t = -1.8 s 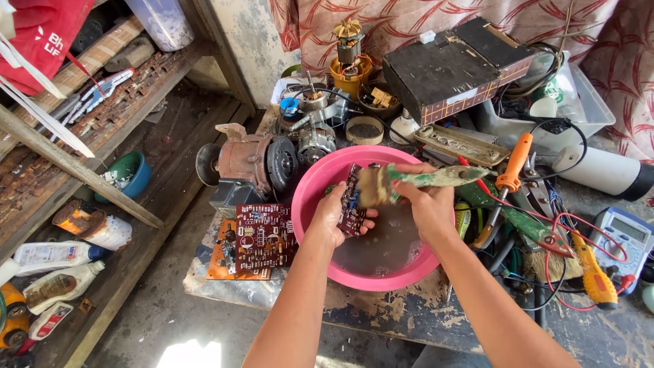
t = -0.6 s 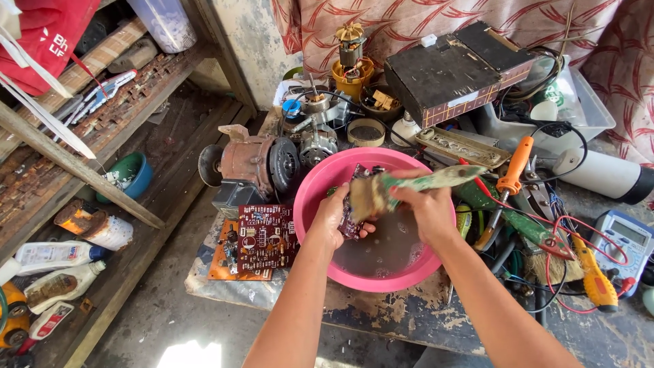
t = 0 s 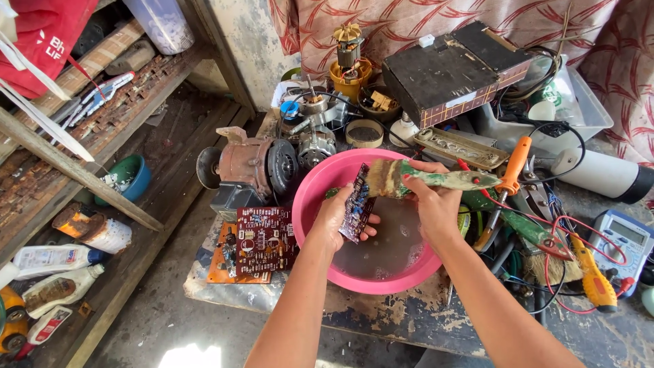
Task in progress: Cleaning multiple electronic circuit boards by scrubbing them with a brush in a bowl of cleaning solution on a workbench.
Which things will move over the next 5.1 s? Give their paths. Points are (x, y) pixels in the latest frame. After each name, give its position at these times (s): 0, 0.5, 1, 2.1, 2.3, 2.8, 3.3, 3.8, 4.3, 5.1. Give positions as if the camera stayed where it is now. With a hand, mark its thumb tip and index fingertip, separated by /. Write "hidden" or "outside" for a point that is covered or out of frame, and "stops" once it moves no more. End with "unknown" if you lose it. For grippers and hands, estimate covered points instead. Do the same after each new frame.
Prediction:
worn green-handled paintbrush: (419, 179) (415, 180) (418, 182) (389, 192) (399, 181) (404, 182) (385, 192) (390, 189) (385, 192) (394, 186)
narrow maroon circuit board with blue components: (357, 203) (362, 211) (357, 201) (347, 216) (352, 209) (356, 221) (353, 216) (350, 222) (346, 216) (355, 214)
left hand: (352, 183)/(362, 200) (356, 185)/(368, 205) (348, 181)/(361, 197) (341, 197)/(352, 206) (347, 199)/(351, 205) (337, 209)/(338, 209) (339, 212)/(335, 209) (334, 213)/(333, 214) (336, 211)/(345, 208) (331, 211)/(344, 208)
right hand: (405, 178)/(409, 163) (405, 178)/(408, 164) (406, 179)/(410, 167) (369, 194)/(373, 190) (387, 188)/(397, 193) (394, 192)/(391, 186) (366, 200)/(387, 218) (373, 194)/(368, 189) (370, 202)/(365, 195) (372, 194)/(381, 186)

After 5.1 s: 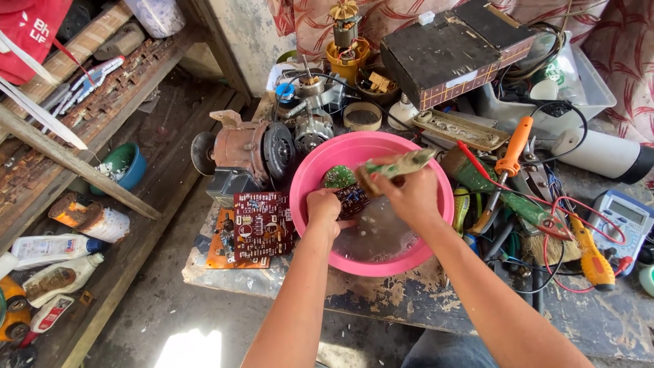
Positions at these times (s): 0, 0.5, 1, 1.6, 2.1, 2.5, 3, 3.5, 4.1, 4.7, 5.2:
worn green-handled paintbrush: (392, 170) (387, 174) (393, 170) (381, 180) (384, 178) (402, 168) (401, 168) (409, 166) (394, 174) (386, 178) (389, 179)
narrow maroon circuit board with blue components: (353, 199) (351, 199) (349, 198) (338, 205) (341, 204) (353, 194) (352, 195) (353, 195) (346, 198) (341, 204) (341, 206)
right hand: (370, 177)/(379, 169) (370, 180)/(374, 175) (377, 182)/(375, 170) (360, 182)/(358, 169) (366, 184)/(363, 168) (380, 176)/(381, 165) (382, 178)/(380, 163) (391, 175)/(388, 168) (375, 177)/(380, 191) (366, 184)/(361, 165) (371, 184)/(365, 166)

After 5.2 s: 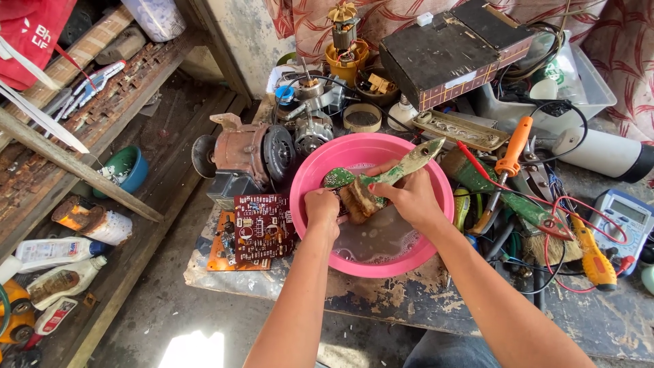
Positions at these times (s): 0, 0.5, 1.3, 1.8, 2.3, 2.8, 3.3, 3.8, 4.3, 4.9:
worn green-handled paintbrush: (388, 179) (394, 176) (424, 190) (431, 197) (426, 212) (442, 199) stops
narrow maroon circuit board with blue components: (341, 206) (341, 200) (364, 191) (366, 200) (366, 191) (361, 202) (352, 188) (338, 166) (335, 157) (337, 156)
left hand: (328, 198)/(335, 192) (328, 199)/(336, 192) (337, 211)/(336, 197) (337, 219)/(338, 206) (343, 227)/(341, 202) (337, 222)/(334, 191) (328, 210)/(317, 170) (324, 208)/(312, 172) (325, 208)/(321, 183) (326, 208)/(322, 185)
right hand: (370, 184)/(364, 167) (375, 182)/(367, 169) (408, 187)/(405, 188) (417, 190)/(415, 190) (425, 174)/(419, 149) (369, 213)/(363, 194) (370, 198)/(360, 181) (352, 183)/(352, 169) (342, 181)/(346, 167) (343, 180)/(348, 169)

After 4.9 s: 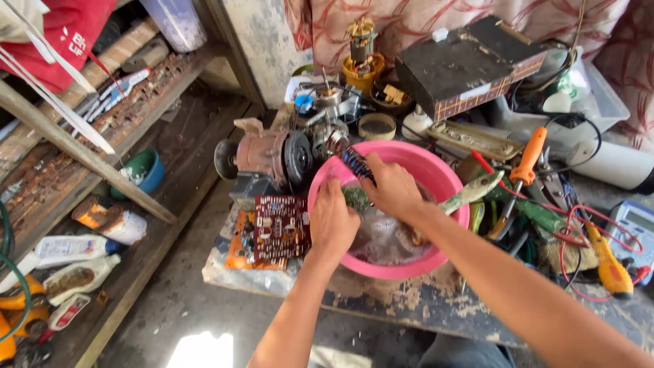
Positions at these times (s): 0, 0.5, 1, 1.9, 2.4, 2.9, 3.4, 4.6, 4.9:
narrow maroon circuit board with blue components: (355, 162) (352, 165) (345, 178) (405, 177) (392, 187) (407, 169) (407, 168) (404, 175) (384, 191)
round green circuit board: (357, 197) (357, 197) (363, 197) (372, 197) (368, 199) (372, 194) (378, 213) (373, 201) (371, 204)
left hand: (343, 210)/(340, 188) (344, 208)/(341, 187) (326, 179)/(304, 166) (373, 237)/(366, 196) (371, 220)/(351, 202) (361, 184)/(363, 183) (380, 231)/(375, 212) (371, 196)/(357, 174) (361, 184)/(357, 183)
right hand: (360, 184)/(365, 174) (363, 182)/(365, 176) (359, 208)/(349, 186) (424, 187)/(424, 172) (410, 197)/(408, 180) (425, 179)/(427, 164) (426, 180)/(429, 166) (424, 184)/(423, 167) (416, 188)/(409, 174)

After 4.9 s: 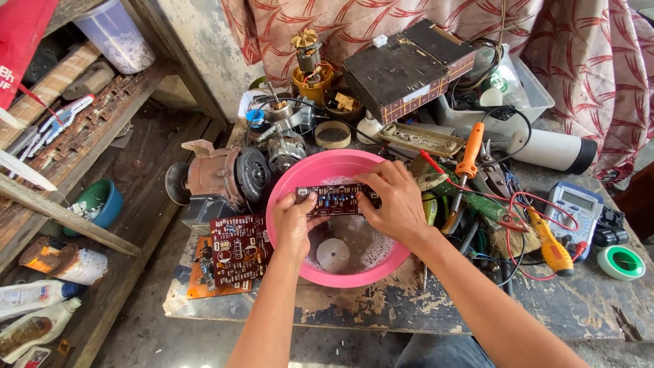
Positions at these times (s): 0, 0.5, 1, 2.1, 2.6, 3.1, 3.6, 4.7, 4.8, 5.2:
worn green-handled paintbrush: (427, 182) (392, 196) (411, 159) (353, 181) (332, 181) (329, 188) (344, 187) (350, 176) (350, 175) (361, 178)
narrow maroon circuit board with blue components: (336, 199) (332, 198) (317, 194) (309, 201) (313, 209) (299, 204) (312, 204) (311, 206) (320, 208) (320, 201)
left hand: (314, 195)/(310, 195) (312, 196)/(303, 201) (291, 190)/(291, 189) (300, 204)/(299, 197) (303, 204)/(301, 194) (304, 204)/(304, 201) (303, 203)/(295, 199) (308, 205)/(307, 203) stops
right hand: (365, 193)/(356, 180) (398, 181)/(408, 173) (413, 155)/(407, 150) (337, 192)/(337, 182) (320, 199)/(316, 183) (324, 207)/(321, 199) (330, 196)/(326, 187) (340, 186)/(336, 178) (337, 181)/(333, 171) (352, 185)/(357, 188)

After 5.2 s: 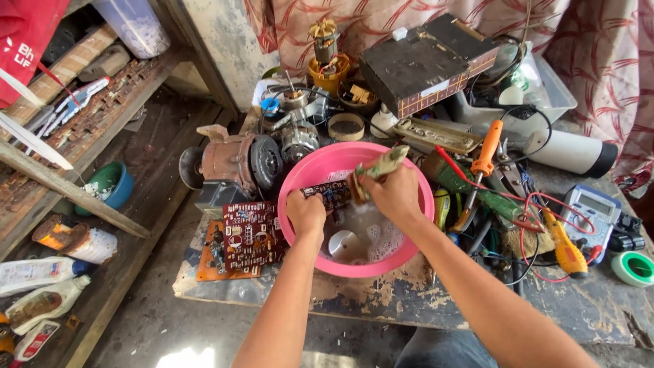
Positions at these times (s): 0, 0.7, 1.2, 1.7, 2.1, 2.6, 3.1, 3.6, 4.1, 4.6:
worn green-handled paintbrush: (376, 172) (375, 176) (372, 177) (372, 178) (348, 188) (359, 177) (375, 176) (385, 184) (374, 169) (359, 180)
narrow maroon circuit board with blue components: (332, 193) (325, 197) (330, 196) (322, 199) (317, 199) (332, 199) (326, 201) (336, 204) (335, 206) (329, 203)
right hand: (367, 179)/(371, 182) (364, 178)/(364, 198) (373, 199)/(385, 198) (358, 180)/(365, 173) (336, 198)/(330, 187) (356, 185)/(352, 181) (355, 184)/(360, 190) (378, 193)/(380, 192) (358, 172)/(358, 167) (343, 194)/(342, 183)

